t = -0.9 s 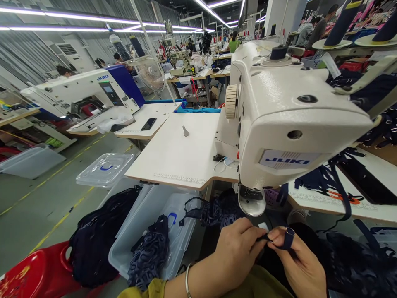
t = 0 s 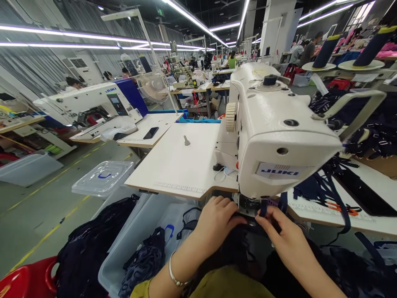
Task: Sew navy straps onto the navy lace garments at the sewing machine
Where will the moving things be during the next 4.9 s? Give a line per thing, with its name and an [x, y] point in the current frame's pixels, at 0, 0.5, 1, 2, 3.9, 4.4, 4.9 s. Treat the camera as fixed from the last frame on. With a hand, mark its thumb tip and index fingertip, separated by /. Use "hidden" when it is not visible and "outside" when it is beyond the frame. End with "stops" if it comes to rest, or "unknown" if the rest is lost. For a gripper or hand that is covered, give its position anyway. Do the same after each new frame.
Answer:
navy lace garment: [253, 240] [262, 233] [265, 229] [268, 229] hidden [284, 248] [370, 282]
left hand: [246, 220]/[234, 218] [258, 234]/[263, 219] [255, 230]/[260, 220] [259, 224]/[259, 206] unknown
right hand: [259, 218]/[259, 220] [257, 204]/[260, 203] [261, 197]/[259, 194] [260, 193]/[252, 190] unknown

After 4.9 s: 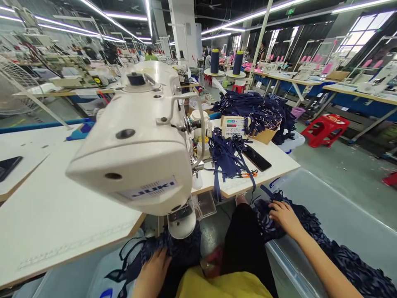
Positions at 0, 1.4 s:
right hand: [274, 214]/[271, 216] [197, 236]/[201, 241]

